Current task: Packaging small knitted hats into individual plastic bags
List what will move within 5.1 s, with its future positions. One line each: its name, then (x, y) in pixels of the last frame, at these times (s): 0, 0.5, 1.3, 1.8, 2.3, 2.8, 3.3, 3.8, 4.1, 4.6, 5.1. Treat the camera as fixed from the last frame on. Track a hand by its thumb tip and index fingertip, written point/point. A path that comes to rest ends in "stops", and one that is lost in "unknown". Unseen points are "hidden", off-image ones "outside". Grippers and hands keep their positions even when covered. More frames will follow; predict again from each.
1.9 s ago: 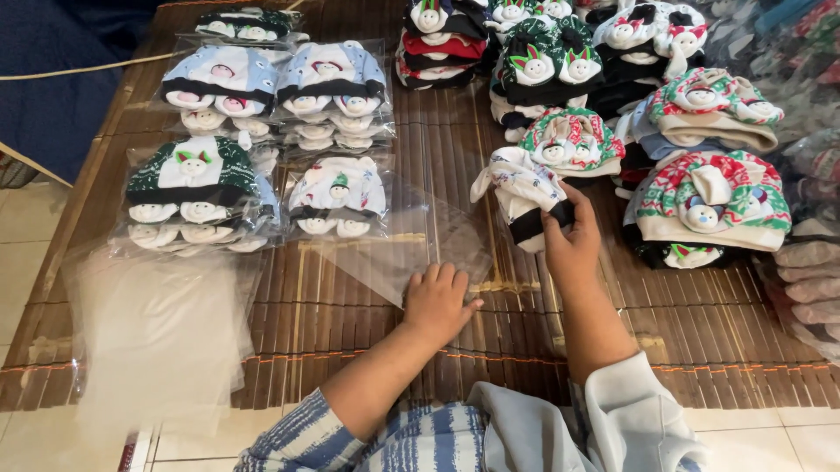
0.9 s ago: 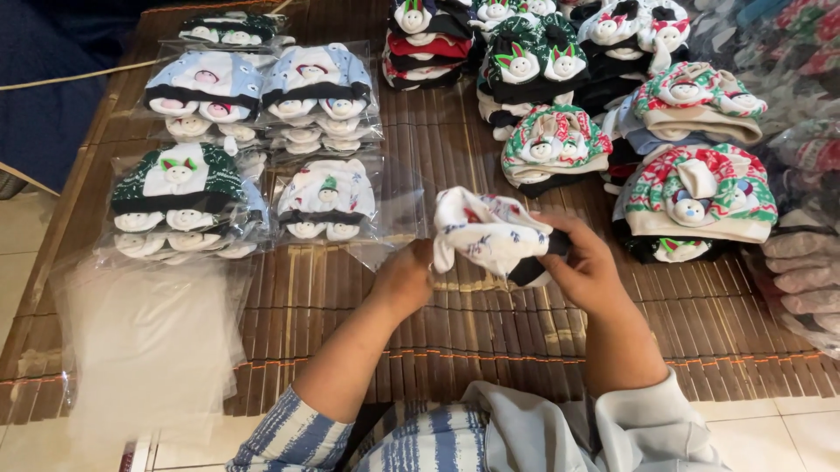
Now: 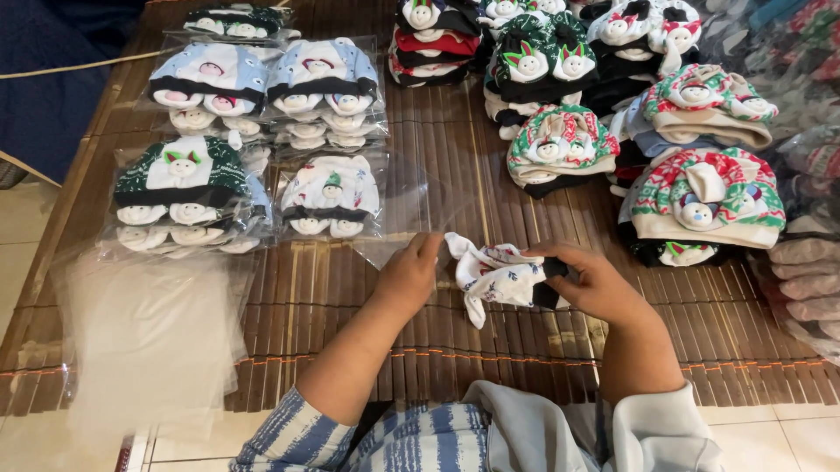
white patterned hat with black brim and booties: (504, 277) (479, 252) (476, 246) (445, 245) (451, 232) (452, 234) (442, 232) (449, 228) (437, 233) (436, 229) (437, 225)
clear plastic bag: (394, 226) (398, 225) (417, 214) (419, 208) (429, 200) (428, 212) (422, 214) (434, 203) (434, 216) (433, 216) (432, 208)
left hand: (433, 257)/(439, 239) (433, 251)/(449, 225) (427, 240)/(439, 226) (436, 244)/(442, 231) (478, 263)/(487, 253) (466, 263)/(472, 251) (451, 257)/(451, 251) (468, 254)/(464, 250) (481, 252)/(475, 245) (459, 256)/(455, 256) (466, 280)/(469, 274)
right hand: (548, 280)/(529, 256) (511, 263)/(502, 237) (506, 249)/(511, 237) (461, 280)/(465, 252) (479, 271)/(487, 255) (475, 261)/(483, 236) (453, 284)/(452, 245) (475, 271)/(472, 256) (466, 274)/(468, 261) (449, 274)/(450, 248) (445, 284)/(429, 256)

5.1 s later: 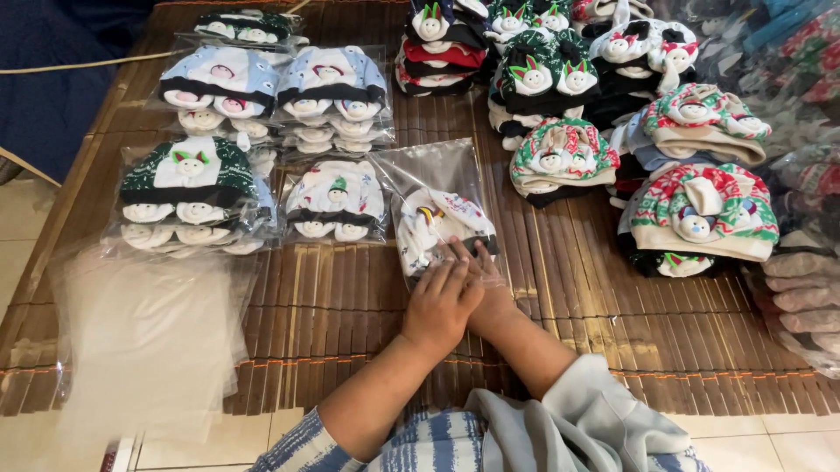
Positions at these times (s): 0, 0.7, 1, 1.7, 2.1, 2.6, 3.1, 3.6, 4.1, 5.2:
white patterned hat with black brim and booties: (444, 231) (442, 234) (441, 232) (452, 228) (463, 234) (453, 177) (449, 228) (450, 236) stops
clear plastic bag: (438, 214) (443, 219) (440, 217) (452, 224) (463, 228) (456, 176) (452, 258) (451, 268) stops
left hand: (472, 285)/(475, 280) (399, 292)/(388, 259) (401, 265)/(384, 252) (388, 239)/(384, 226) (378, 192)/(372, 188) (373, 163)/(364, 154) (395, 312)/(399, 305) (445, 225)/(446, 192) (455, 232)/(444, 193) (447, 241)/(444, 207)
right hand: (448, 290)/(434, 262) (535, 241)/(526, 243) (497, 254)/(498, 255) (522, 233)/(533, 219) (566, 196)/(568, 185) (544, 156)/(546, 142) (524, 306)/(516, 302) (453, 226)/(454, 199) (456, 231)/(465, 197) (452, 240)/(462, 203)

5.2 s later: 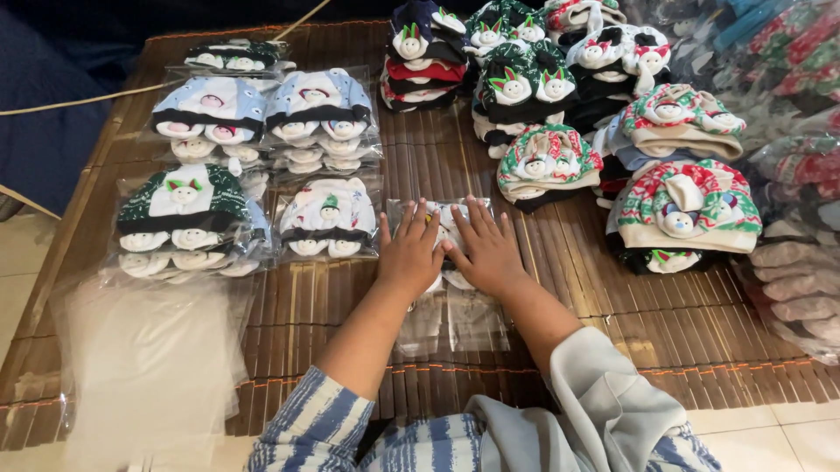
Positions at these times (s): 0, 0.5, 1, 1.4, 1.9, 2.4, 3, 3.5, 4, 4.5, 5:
clear plastic bag: (448, 274) (448, 274) (448, 274) (447, 273) (446, 275) (446, 275) (445, 271) (446, 244) (446, 254) stops
left hand: (442, 247)/(437, 214) (446, 270)/(439, 228) (399, 260)/(392, 232) (390, 291)/(378, 273) (384, 300)/(376, 279) (390, 305)/(391, 300) (388, 297)/(381, 278) (387, 278)/(383, 255) (382, 317)/(386, 281) (384, 321)/(387, 286) (444, 245)/(438, 215)
right hand: (446, 246)/(454, 209) (442, 274)/(447, 231) (495, 248)/(503, 218) (508, 285)/(508, 281) (508, 292)/(508, 288) (510, 303)/(510, 299) (509, 294)/(508, 287) (518, 267)/(518, 257) (514, 292)/(514, 291) (511, 302)/(513, 296) (455, 241)/(459, 218)

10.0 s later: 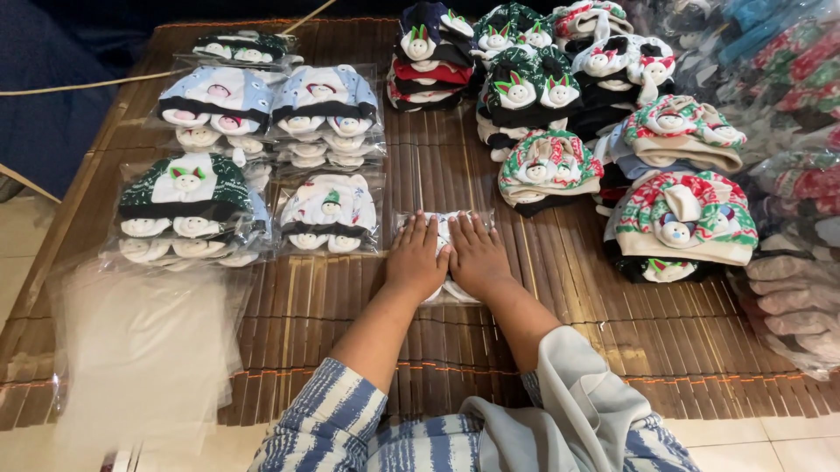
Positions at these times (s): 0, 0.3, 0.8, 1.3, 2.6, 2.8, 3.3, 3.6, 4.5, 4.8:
white patterned hat with black brim and booties: (446, 254) (446, 254) (446, 254) (446, 256) (437, 280) (429, 270) (344, 206) (338, 205) (329, 207) (329, 207)
clear plastic bag: (446, 256) (446, 256) (446, 256) (446, 257) (439, 280) (432, 270) (344, 206) (338, 205) (329, 207) (329, 207)
left hand: (448, 249)/(433, 219) (449, 247)/(433, 220) (450, 249)/(433, 214) (423, 244)/(412, 216) (414, 282)/(397, 275) (405, 272)/(388, 257) (304, 205)/(282, 187) (367, 208)/(348, 180) (426, 252)/(426, 225) (427, 250)/(420, 232)
right hand: (450, 249)/(453, 220) (452, 250)/(452, 220) (454, 248)/(455, 216) (434, 287)/(437, 236) (428, 346)/(416, 296) (432, 339)/(424, 284) (443, 319)/(442, 268) (442, 317)/(440, 269) (561, 188)/(574, 191) (587, 165)/(615, 193)

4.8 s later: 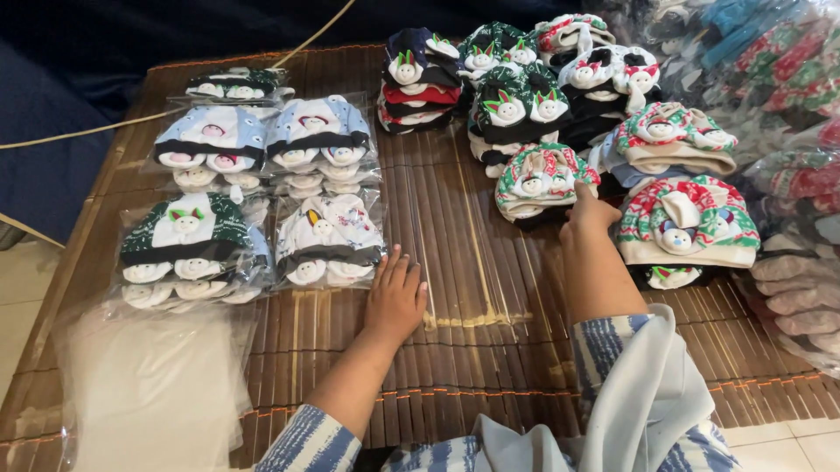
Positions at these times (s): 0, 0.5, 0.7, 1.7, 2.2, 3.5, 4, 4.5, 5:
red and green hat with white ears: (546, 184) (539, 179) (545, 177) (462, 285) (453, 288) (449, 286) (455, 283) (453, 254) (450, 282)
red and green bootie: (532, 173) (523, 169) (527, 163) (444, 294) (439, 299) (378, 338) stops
red and green bootie: (560, 170) (556, 162) (560, 157) (478, 283) (473, 285) (516, 275) stops
left hand: (427, 282)/(419, 264) (422, 280)/(418, 263) (421, 281)/(418, 263) (443, 325)/(443, 284) (441, 321)/(433, 286) (431, 327)/(423, 304) (413, 299)/(408, 279) (407, 265)/(407, 245) (420, 312)/(436, 284)
right hand: (581, 181)/(613, 206) (542, 171)/(576, 176) (549, 165)/(582, 166) (483, 318)/(480, 331) (472, 321)/(467, 289) (480, 330)/(474, 302) (504, 296)/(492, 274) (500, 250)/(483, 233) (494, 313)/(476, 289)

